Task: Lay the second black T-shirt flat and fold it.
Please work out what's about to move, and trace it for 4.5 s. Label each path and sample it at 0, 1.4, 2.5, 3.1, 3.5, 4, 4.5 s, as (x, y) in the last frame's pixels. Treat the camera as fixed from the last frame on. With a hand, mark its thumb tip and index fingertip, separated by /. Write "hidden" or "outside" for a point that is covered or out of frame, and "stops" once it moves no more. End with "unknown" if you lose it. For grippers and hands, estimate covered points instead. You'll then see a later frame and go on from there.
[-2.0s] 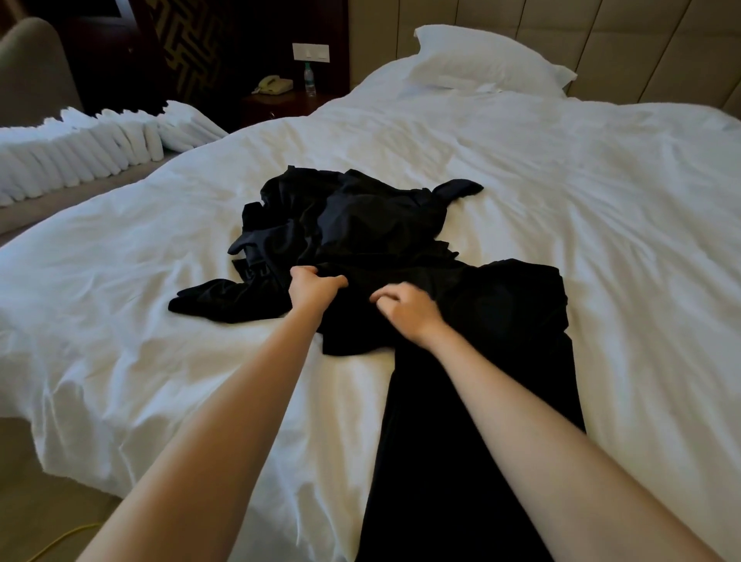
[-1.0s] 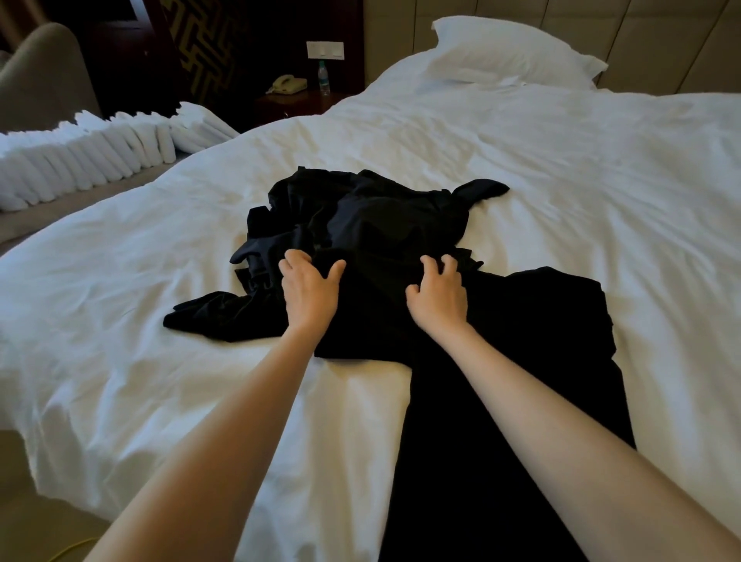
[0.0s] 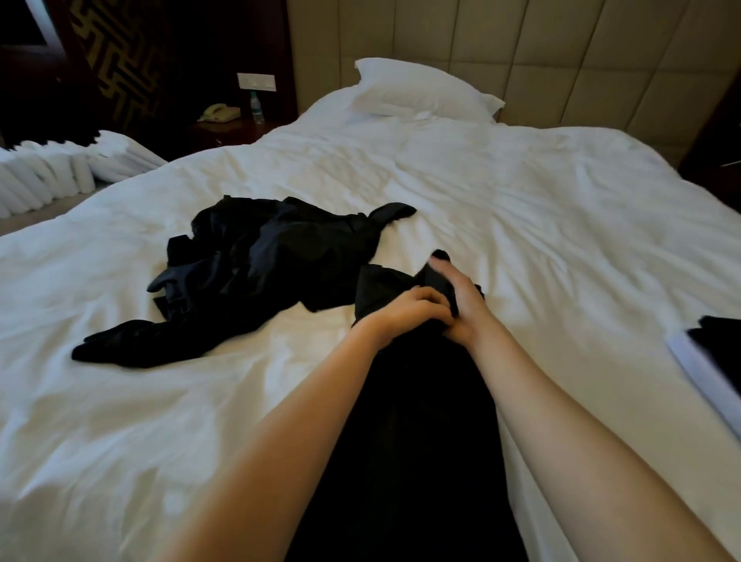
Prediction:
black T-shirt: (417, 429) (430, 394) (454, 371) (461, 394) (462, 423) (478, 453) (482, 455)
left hand: (458, 319)/(457, 315) (422, 274)/(413, 258) (446, 327)/(433, 327) (406, 413)/(405, 430) (376, 488)/(375, 504) outside (344, 555)/(348, 512)
right hand: (422, 264)/(410, 282) (482, 290)/(490, 279) (503, 325)/(509, 324) (486, 422)/(493, 425) (480, 509)/(504, 498) outside outside

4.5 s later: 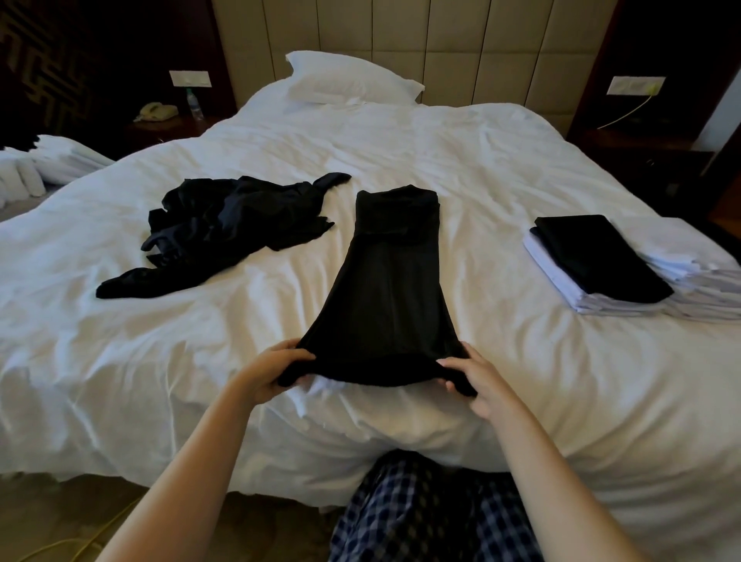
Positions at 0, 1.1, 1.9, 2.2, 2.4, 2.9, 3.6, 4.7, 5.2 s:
black T-shirt: (388, 292) (394, 270) (394, 271) (398, 290) (399, 293) (397, 301) (395, 305) (395, 326) (396, 322)
left hand: (314, 357)/(315, 345) (341, 287)/(345, 290) (352, 312)/(337, 318) (356, 346)/(338, 351) (358, 322)/(330, 330) (366, 252)/(339, 254) (378, 216)/(368, 230) (353, 287)/(366, 264) (344, 287)/(373, 285)
right hand: (436, 365)/(439, 345) (444, 304)/(440, 306) (426, 321)/(439, 325) (444, 354)/(460, 351) (450, 334)/(474, 335) (435, 271)/(446, 281) (422, 223)/(428, 230) (433, 288)/(432, 279) (459, 297)/(444, 297)

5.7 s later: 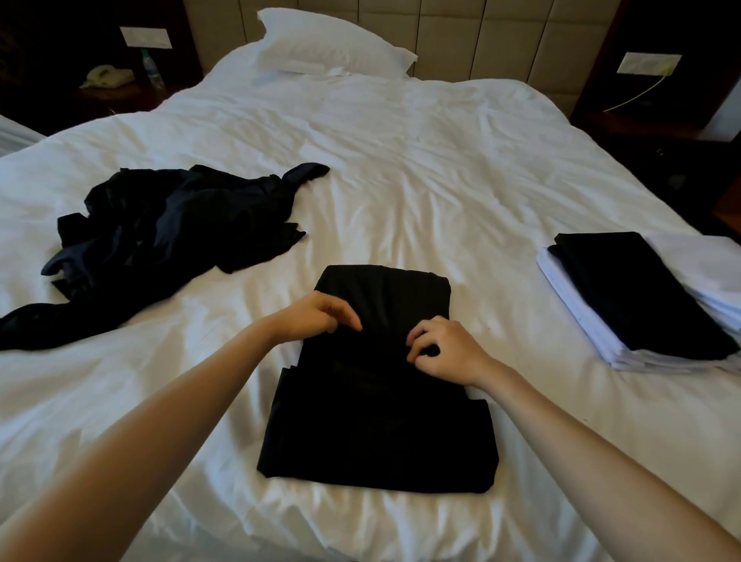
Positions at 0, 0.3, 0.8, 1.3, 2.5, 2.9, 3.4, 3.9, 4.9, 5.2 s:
black T-shirt: (379, 382) (379, 380) (381, 368) (380, 428) (374, 434) (379, 434) (374, 433) (375, 423) (376, 429) (378, 431)
left hand: (327, 326)/(358, 329) (350, 289)/(321, 288) (348, 283)/(346, 264) (310, 378)/(328, 364) (360, 406)/(357, 358) (346, 394)/(329, 352) (422, 486)/(416, 412) (433, 483)/(432, 450) (339, 416)/(301, 374) (318, 424)/(280, 422)
right hand: (412, 359)/(406, 366) (425, 309)/(460, 306) (421, 297)/(428, 281) (456, 391)/(439, 384) (370, 447)/(385, 418) (414, 415)/(436, 373) (429, 402)/(444, 396) (439, 372)/(438, 372) (428, 411)/(479, 398) (427, 425)/(440, 419)

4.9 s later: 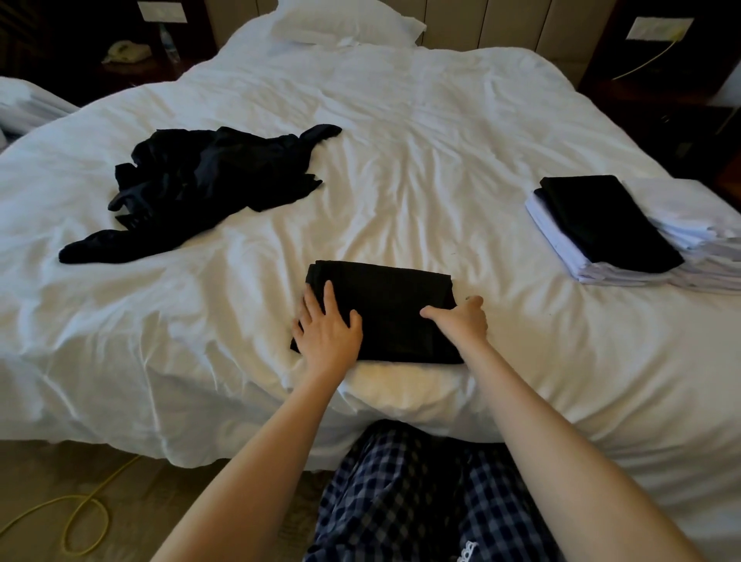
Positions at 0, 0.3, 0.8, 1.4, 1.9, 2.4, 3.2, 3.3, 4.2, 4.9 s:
black T-shirt: (382, 313) (384, 307) (378, 304) (450, 256) (545, 250) (573, 224) (563, 235) (560, 236) (584, 226) (584, 226)
left hand: (353, 308)/(323, 278) (337, 313)/(306, 318) (346, 329)/(349, 321) (435, 248)/(432, 244) (563, 193)/(560, 192) (588, 157)/(583, 167) (606, 218)/(591, 196) (601, 228)/(587, 204) (537, 191)/(524, 160) (368, 214)/(354, 181)
right hand: (424, 308)/(466, 303) (422, 314)/(433, 315) (417, 313)/(415, 308) (513, 261)/(508, 252) (627, 249)/(635, 242) (627, 219)/(641, 233) (622, 223)/(641, 198) (607, 238)/(621, 219) (569, 215)/(582, 185) (419, 231)/(418, 205)

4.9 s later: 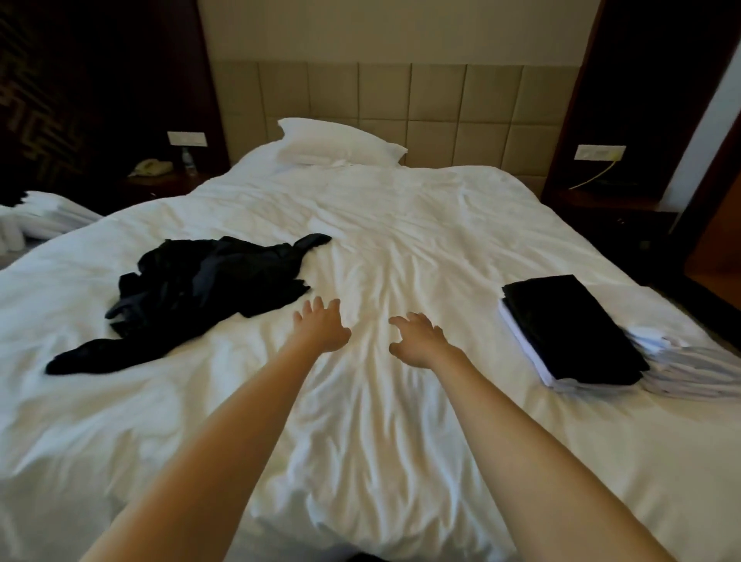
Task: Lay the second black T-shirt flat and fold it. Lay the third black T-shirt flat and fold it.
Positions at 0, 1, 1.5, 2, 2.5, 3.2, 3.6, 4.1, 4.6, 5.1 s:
black T-shirt with colorful print: (234, 276) (234, 276) (232, 278) (234, 310) (267, 337) (350, 378) (356, 370) (369, 380) (394, 452) (396, 451)
left hand: (345, 327)/(333, 295) (220, 330)/(203, 310) (199, 327)/(200, 326) (257, 387)/(255, 391) (288, 422)/(294, 416) (268, 432)/(271, 422) (315, 405)/(315, 396) (322, 405)/(330, 405) (357, 425)/(367, 398) (344, 399)/(343, 402)
right hand: (392, 343)/(392, 317) (285, 360)/(283, 346) (290, 360)/(284, 351) (281, 362)/(283, 360) (325, 381)/(318, 374) (456, 386)/(457, 390) (317, 442)/(337, 377) (410, 426)/(413, 426) (386, 378)/(381, 391) (428, 408)/(423, 412)

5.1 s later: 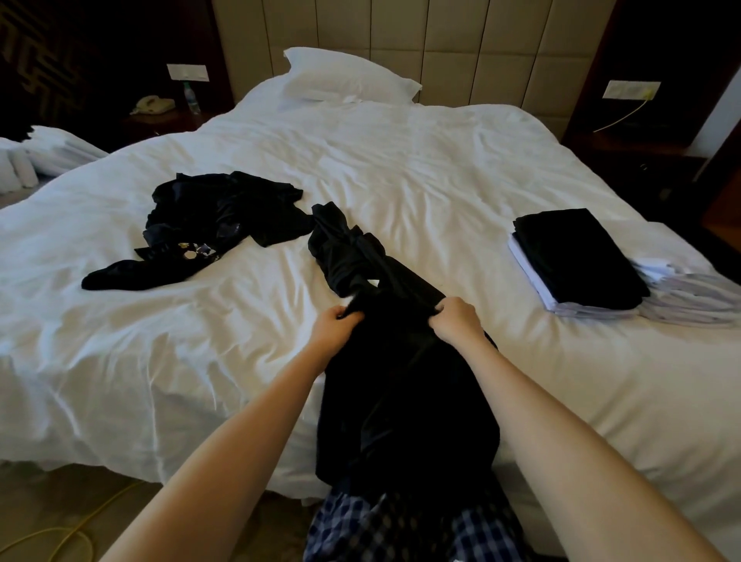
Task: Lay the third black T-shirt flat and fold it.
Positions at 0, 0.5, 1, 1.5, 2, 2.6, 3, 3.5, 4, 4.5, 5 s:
black T-shirt with colorful print: (405, 371) (390, 378) (386, 369) (379, 368) (366, 365) (386, 362) (384, 359) (393, 358) (387, 356) (428, 336) (414, 334)
left hand: (362, 312)/(360, 316) (313, 314)/(313, 310) (333, 297)/(338, 300) (308, 270)/(314, 281) (294, 238)/(302, 245) (337, 246)/(341, 251) (363, 229)/(363, 230) (407, 225)/(395, 226) (383, 222)/(388, 221) (440, 179)/(446, 179) (364, 220)/(369, 217)
right hand: (438, 322)/(434, 324) (409, 308)/(394, 274) (385, 318)/(368, 294) (361, 297)/(364, 282) (396, 310)/(393, 297) (430, 250)/(435, 239) (450, 228)/(455, 218) (426, 235)/(443, 240) (434, 275)/(444, 266) (466, 184)/(452, 195) (504, 198)/(504, 205)

